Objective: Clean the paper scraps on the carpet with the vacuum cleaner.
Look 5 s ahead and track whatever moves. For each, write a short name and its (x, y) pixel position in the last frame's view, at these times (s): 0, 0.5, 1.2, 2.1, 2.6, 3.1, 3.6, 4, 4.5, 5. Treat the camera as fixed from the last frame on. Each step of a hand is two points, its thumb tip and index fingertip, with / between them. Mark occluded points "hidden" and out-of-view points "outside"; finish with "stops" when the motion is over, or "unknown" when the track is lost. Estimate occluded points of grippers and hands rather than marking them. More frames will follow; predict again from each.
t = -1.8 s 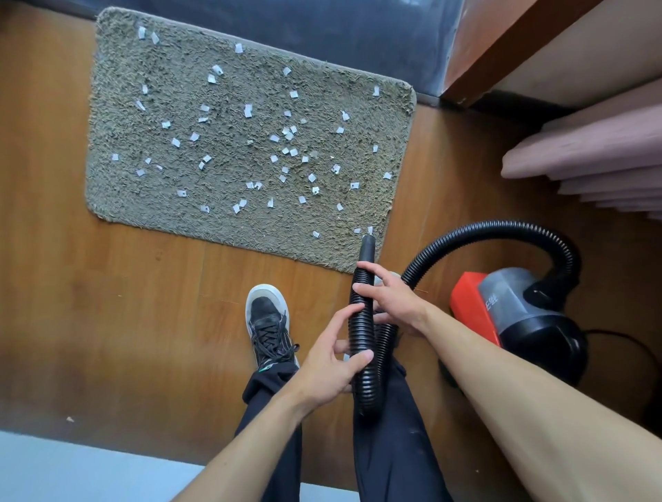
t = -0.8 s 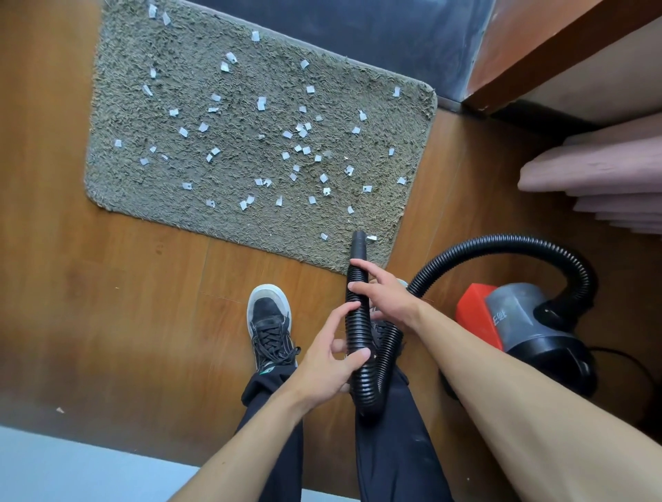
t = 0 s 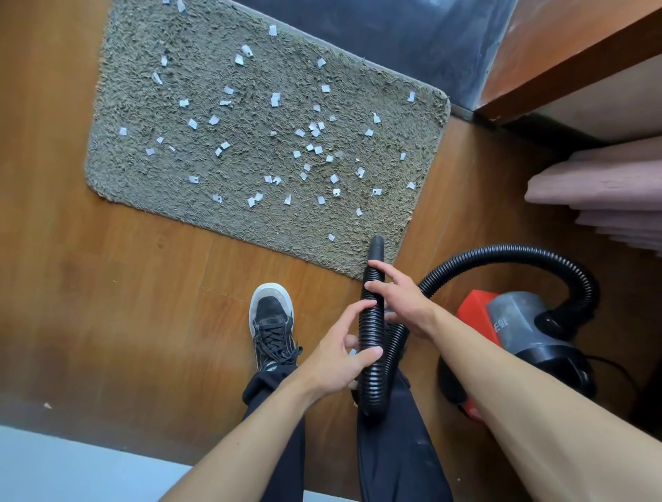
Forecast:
black ribbed vacuum cleaner hose: (371, 327) (333, 327) (350, 303) (338, 294) (332, 283) (346, 269) (366, 270) (371, 287) (408, 279) (421, 272)
left hand: (381, 347)/(379, 302) (344, 350)/(335, 305) (360, 320)/(358, 275) (350, 314)/(342, 270) (343, 302)/(333, 258) (356, 286)/(351, 243) (375, 287)/(378, 243) (380, 309)/(384, 264) (421, 298)/(429, 253) (436, 290)/(445, 245)
right hand: (366, 284)/(364, 261) (320, 289)/(314, 264) (346, 259)/(346, 235) (329, 256)/(323, 230) (322, 245)/(315, 219) (340, 227)/(335, 201) (363, 228)/(361, 202) (367, 248)/(365, 222) (403, 238)/(401, 214) (419, 231)/(417, 207)

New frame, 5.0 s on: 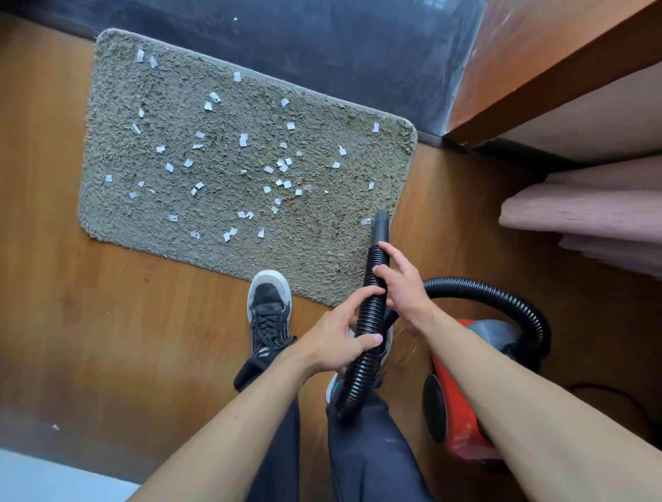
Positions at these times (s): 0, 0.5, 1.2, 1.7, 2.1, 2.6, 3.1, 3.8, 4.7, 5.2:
black ribbed vacuum cleaner hose: (370, 314) (341, 321) (349, 301) (342, 281) (328, 271) (305, 253) (319, 233) (344, 218) (334, 211) (343, 223)
left hand: (378, 335)/(387, 289) (344, 345)/(353, 298) (351, 320)/(365, 276) (342, 300)/(357, 256) (328, 289)/(338, 244) (304, 270)/(310, 227) (317, 249)/(326, 206) (342, 232)/(353, 192) (329, 225)/(344, 186) (339, 239)/(355, 198)
right hand: (374, 269)/(374, 243) (345, 276)/(348, 251) (360, 257)/(365, 231) (351, 238)/(359, 213) (334, 228)/(339, 202) (307, 212)/(310, 186) (325, 192)/(328, 166) (354, 176)/(355, 152) (344, 170)/(351, 146) (354, 183)/(359, 158)

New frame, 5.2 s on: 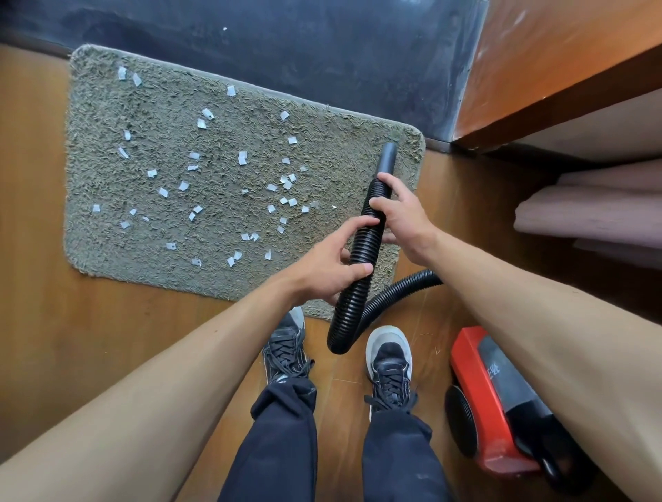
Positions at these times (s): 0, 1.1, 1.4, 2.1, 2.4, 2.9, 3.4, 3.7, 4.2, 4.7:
black ribbed vacuum cleaner hose: (366, 246) (311, 330) (310, 324) (280, 371) (260, 373) (227, 377) (234, 353) (236, 359) (232, 353) (252, 336)
left hand: (367, 266)/(380, 221) (320, 351)/(309, 305) (317, 346)/(305, 301) (288, 395)/(267, 350) (265, 394)/(240, 351) (228, 402)/(205, 358) (232, 377)/(215, 332) (231, 383)/(219, 336) (226, 378)/(221, 324) (247, 356)/(242, 305)
right hand: (373, 202)/(375, 174) (299, 283)/(291, 253) (297, 279)/(291, 249) (264, 327)/(253, 299) (244, 328)/(234, 300) (212, 335)/(201, 308) (225, 308)/(217, 280) (229, 310)/(223, 283) (231, 302)/(229, 273) (250, 285)/(247, 259)

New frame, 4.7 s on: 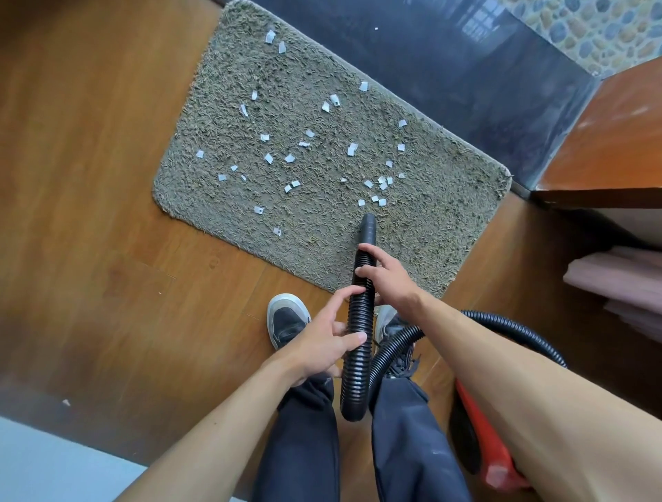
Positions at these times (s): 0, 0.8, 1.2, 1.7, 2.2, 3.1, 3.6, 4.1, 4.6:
black ribbed vacuum cleaner hose: (360, 316) (381, 299) (382, 296) (377, 283) (389, 277) (388, 268) (401, 258) (400, 229) (388, 238)
left hand: (365, 333)/(368, 287) (389, 316)/(391, 271) (390, 313)/(393, 268) (383, 301)/(383, 256) (397, 294)/(401, 251) (396, 283)/(398, 240) (407, 272)/(411, 231) (405, 239)/(410, 199) (393, 252)/(397, 210)
right hand: (360, 270)/(356, 245) (379, 255)/(373, 230) (379, 252)/(373, 227) (371, 239)/(364, 214) (389, 235)/(384, 209) (385, 224)/(381, 196) (400, 213)/(397, 187) (400, 184)/(398, 156) (385, 197)/(382, 170)

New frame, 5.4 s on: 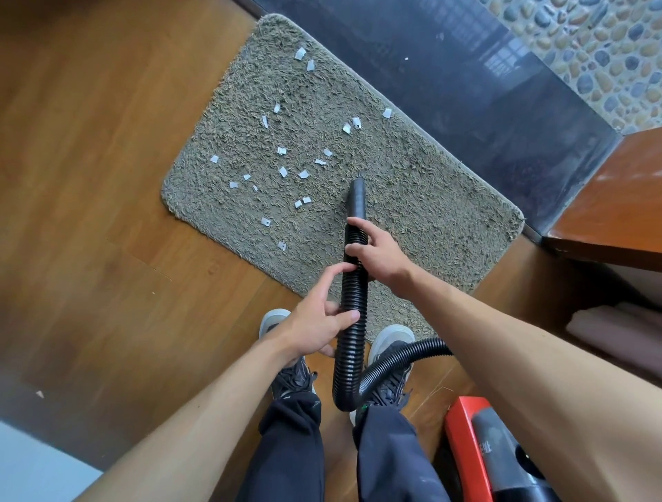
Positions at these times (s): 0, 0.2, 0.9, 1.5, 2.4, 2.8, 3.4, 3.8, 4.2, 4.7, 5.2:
black ribbed vacuum cleaner hose: (354, 294) (360, 309) (346, 316) (289, 355) (267, 323) (260, 324) (306, 294) (314, 292) (285, 304) (250, 295) (211, 283)
left hand: (356, 311)/(358, 268) (361, 330)/(365, 284) (346, 335)/(348, 286) (292, 379)/(277, 334) (261, 348)/(256, 299) (258, 347)/(252, 300) (305, 312)/(305, 267) (313, 307)/(317, 259) (282, 324)/(283, 277) (249, 314)/(241, 267) (214, 305)/(194, 255)
right hand: (349, 248)/(345, 219) (357, 264)/(355, 234) (345, 269)/(341, 240) (275, 308)/(270, 280) (258, 278)/(254, 252) (249, 282)/(244, 255) (300, 251)/(292, 227) (311, 246)/(304, 222) (280, 262)/(274, 236) (240, 254)/(234, 226) (199, 243)/(201, 216)

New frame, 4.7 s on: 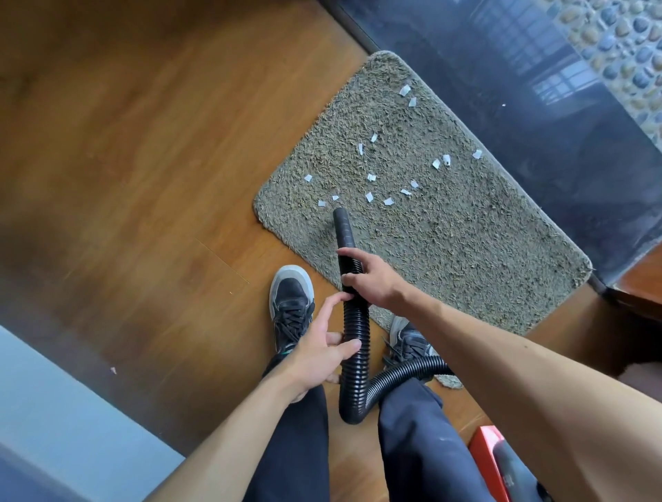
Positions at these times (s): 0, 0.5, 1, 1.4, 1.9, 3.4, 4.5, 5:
black ribbed vacuum cleaner hose: (356, 320) (323, 305) (334, 305) (325, 309) (322, 300) (351, 291) (362, 276) (348, 270)
left hand: (361, 340)/(358, 296) (331, 327)/(322, 282) (339, 325)/(335, 281) (330, 330)/(326, 287) (328, 323)/(321, 277) (354, 308)/(357, 266) (368, 294)/(367, 253) (353, 288)/(349, 248)
right hand: (344, 279)/(336, 250) (309, 264)/(307, 237) (335, 263)/(333, 238) (328, 262)/(328, 242) (324, 254)/(320, 232) (362, 243)/(359, 222) (369, 228)/(363, 206) (350, 221)/(344, 199)

